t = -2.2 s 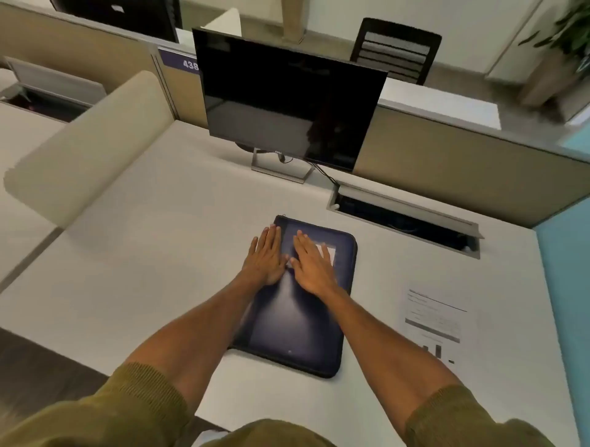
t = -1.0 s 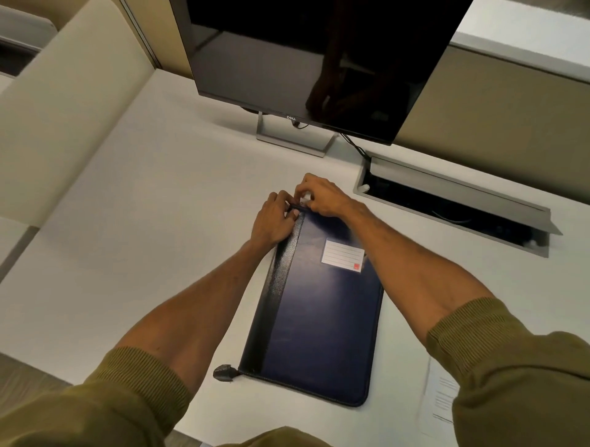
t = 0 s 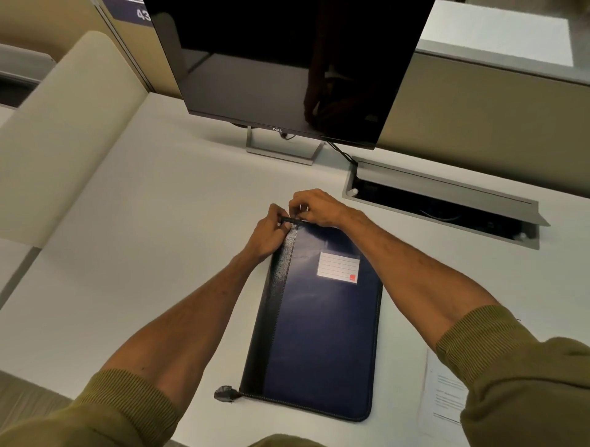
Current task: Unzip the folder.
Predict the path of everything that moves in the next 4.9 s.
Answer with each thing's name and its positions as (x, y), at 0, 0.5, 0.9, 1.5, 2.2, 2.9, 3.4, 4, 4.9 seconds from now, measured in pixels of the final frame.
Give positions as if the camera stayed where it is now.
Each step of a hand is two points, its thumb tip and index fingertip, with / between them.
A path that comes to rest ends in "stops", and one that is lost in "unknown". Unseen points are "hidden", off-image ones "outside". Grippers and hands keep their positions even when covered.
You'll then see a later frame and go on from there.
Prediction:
navy blue zip folder: (313, 317) (311, 315) (313, 315) (314, 318) (313, 318) (317, 322) (318, 325) (322, 328) (318, 342)
left hand: (286, 224)/(282, 219) (279, 226)/(276, 222) (277, 228)/(274, 222) (372, 239)/(373, 229) (351, 235)/(357, 226) (368, 305)/(380, 303) (361, 329)/(377, 313) (367, 328)/(381, 315) (300, 428)/(309, 361)
right hand: (301, 216)/(298, 217) (348, 225)/(343, 229) (383, 241)/(381, 242) (386, 240)/(382, 241) (384, 289)/(381, 290) (387, 328)/(385, 327) (385, 352)/(384, 350) (393, 422)/(390, 422) (379, 443)/(374, 444)

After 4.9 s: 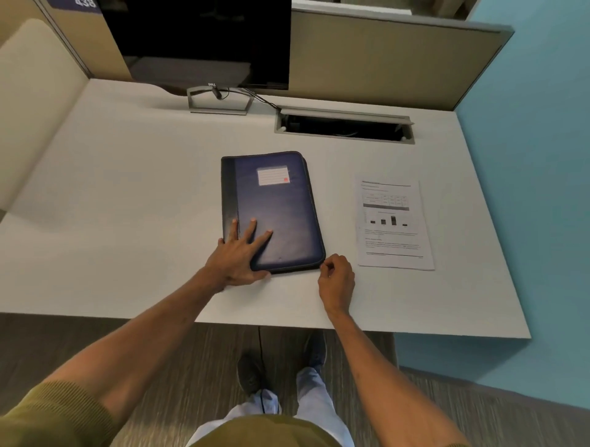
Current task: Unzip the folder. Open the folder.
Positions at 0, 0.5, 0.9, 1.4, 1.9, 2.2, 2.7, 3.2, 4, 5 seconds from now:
left hand: (271, 273)/(269, 228) (275, 274)/(272, 231) (249, 275)/(247, 232) (230, 260)/(244, 232) (218, 277)/(211, 269) (247, 287)/(235, 286) (239, 282)/(235, 283) (221, 292)/(216, 295) (219, 273)/(209, 267) (253, 222)/(243, 212)
right hand: (328, 266)/(326, 268) (283, 275)/(284, 277) (275, 276)/(275, 276) (240, 284)/(240, 281) (239, 283)/(242, 279) (251, 275)/(250, 270) (251, 275)/(234, 255) (258, 272)/(249, 262) (259, 250)/(260, 249) (325, 228)/(326, 229)

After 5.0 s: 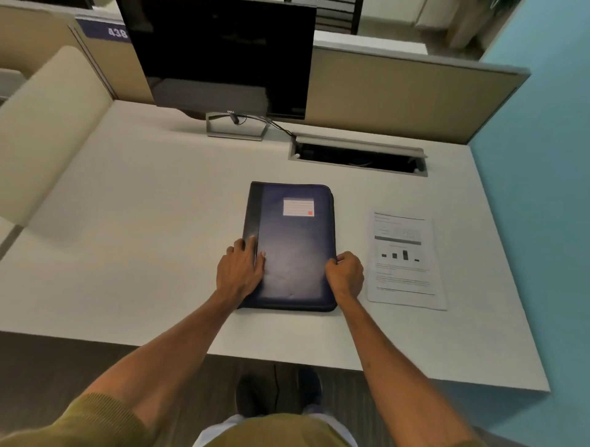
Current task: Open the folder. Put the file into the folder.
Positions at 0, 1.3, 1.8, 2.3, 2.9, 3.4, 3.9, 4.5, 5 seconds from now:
navy blue zip folder: (289, 244) (237, 245) stops
printed paper document with bar chart: (403, 256) (403, 256) (403, 256) (403, 256) (403, 256) (403, 256) (405, 258) (398, 259) (402, 227)
left hand: (263, 252)/(254, 240) (180, 205)/(159, 162) (187, 235)/(170, 215) (198, 241)/(181, 220) (316, 246)/(307, 221) (382, 245)/(366, 229) (385, 240)/(373, 236) (382, 240)/(373, 238) (389, 209)/(387, 209)
right hand: (336, 262)/(337, 263) (240, 263)/(239, 246) (255, 274)/(262, 248) (256, 273)/(263, 250) (348, 265)/(357, 242) (428, 253)/(437, 237) (440, 255)/(447, 251) (430, 246)/(430, 245) (429, 215)/(425, 213)

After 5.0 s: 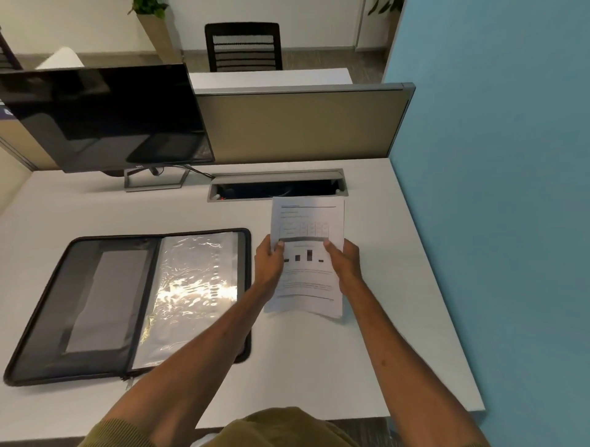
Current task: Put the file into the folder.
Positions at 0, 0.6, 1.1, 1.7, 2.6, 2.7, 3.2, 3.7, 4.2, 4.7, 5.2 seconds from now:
printed paper document with bar chart: (306, 256) (306, 236) (291, 242) (222, 250) (199, 209) (203, 196) (210, 189) (205, 176) (178, 157) (174, 177) (191, 195)
left hand: (283, 243)/(284, 242) (281, 243)/(275, 232) (262, 241)/(266, 240) (185, 256)/(194, 252) (138, 239)/(142, 232) (147, 248)/(154, 240) (178, 253)/(180, 233) (180, 254)/(183, 238) (177, 246)/(180, 234) (175, 240)/(183, 234) (180, 241)/(179, 233)
right hand: (326, 241)/(326, 238) (319, 249)/(325, 243) (308, 259)/(312, 248) (240, 237)/(242, 240) (218, 206)/(224, 202) (223, 198)/(230, 193) (228, 193)/(237, 188) (225, 183)/(229, 178) (202, 167)/(201, 163) (197, 182)/(197, 178) (211, 190)/(213, 184)

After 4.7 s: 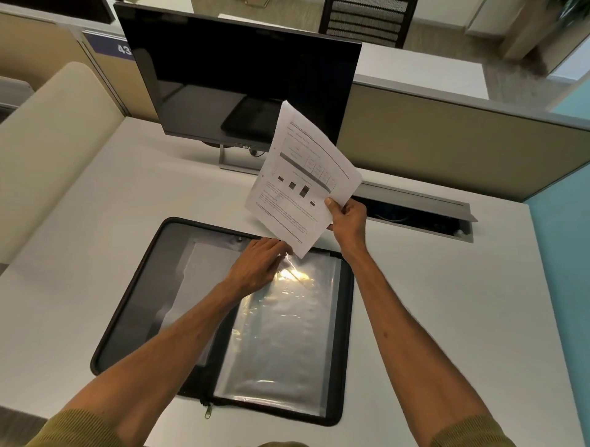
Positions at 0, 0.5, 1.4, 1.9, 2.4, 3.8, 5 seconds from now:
printed paper document with bar chart: (301, 184) (308, 205) (311, 207) (311, 207) (301, 223) (296, 266) (283, 315)
left hand: (282, 256)/(290, 249) (284, 257)/(282, 245) (263, 242)/(262, 241) (261, 241)/(262, 236) (274, 250)/(273, 240) (288, 249)/(286, 244) (287, 247)/(286, 243)
right hand: (328, 198)/(330, 195) (335, 209)/(338, 200) (337, 209)/(339, 202) (337, 210)/(340, 201) (325, 218)/(327, 213) (326, 228)/(327, 219) (307, 251)/(301, 250)

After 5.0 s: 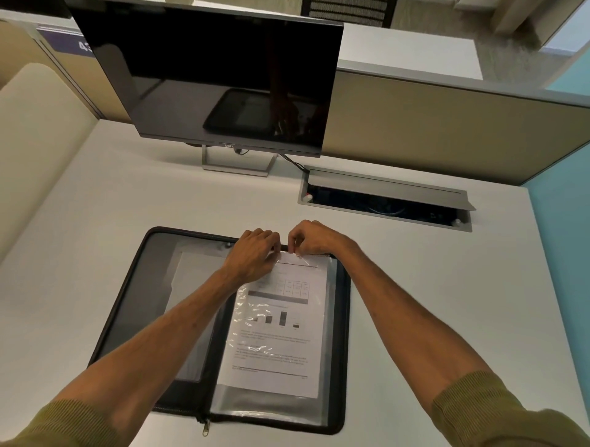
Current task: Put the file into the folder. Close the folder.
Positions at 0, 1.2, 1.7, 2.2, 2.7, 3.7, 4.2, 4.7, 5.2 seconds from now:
navy blue zip folder: (223, 326) (223, 326) (223, 326) (223, 326) (222, 332) (206, 372) (275, 372) (290, 351) (284, 340)
printed paper document with bar chart: (278, 321) (275, 338) (277, 341) (277, 341) (277, 341) (277, 341) (277, 341) hidden hidden
left hand: (279, 250)/(277, 245) (276, 252)/(275, 246) (239, 278)/(242, 248) (168, 348)/(161, 313) (122, 359)/(109, 326) (104, 318)/(129, 304) (270, 373)/(282, 332) (270, 381)/(275, 343) (261, 365)/(268, 330)
right hand: (300, 253)/(293, 252) (290, 261)/(290, 256) (290, 280)/(285, 257) (260, 346)/(252, 313) (208, 365)/(204, 326) (195, 346)/(195, 326) (308, 347)/(320, 327) (325, 381)/(337, 347) (285, 373)/(299, 332)

